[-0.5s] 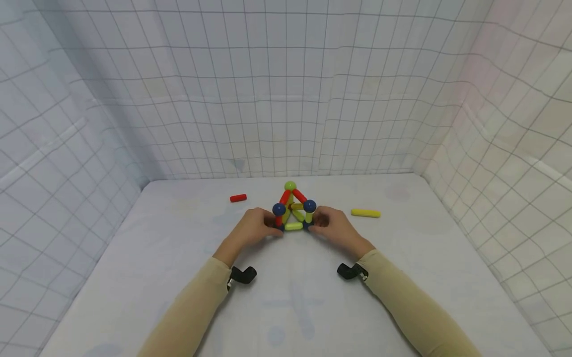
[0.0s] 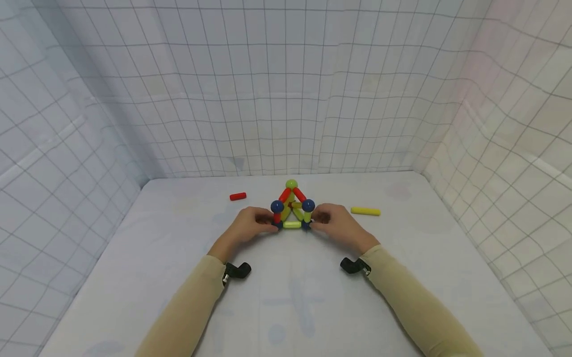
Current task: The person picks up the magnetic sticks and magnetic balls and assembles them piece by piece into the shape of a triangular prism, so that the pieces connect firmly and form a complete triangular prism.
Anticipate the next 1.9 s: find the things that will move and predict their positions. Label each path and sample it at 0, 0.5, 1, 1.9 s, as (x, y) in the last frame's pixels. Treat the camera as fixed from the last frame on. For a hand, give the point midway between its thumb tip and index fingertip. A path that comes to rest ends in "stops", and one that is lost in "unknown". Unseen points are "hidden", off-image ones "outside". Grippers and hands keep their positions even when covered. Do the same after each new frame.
right hand: (303, 220) (350, 201) (355, 210) (348, 210)

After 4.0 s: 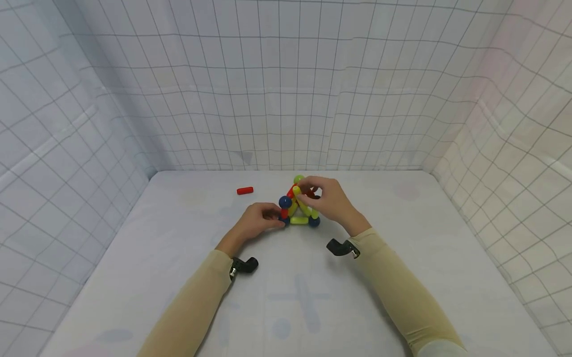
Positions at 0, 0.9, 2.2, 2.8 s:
right hand: (288, 193) (289, 204) (287, 208) (304, 184)

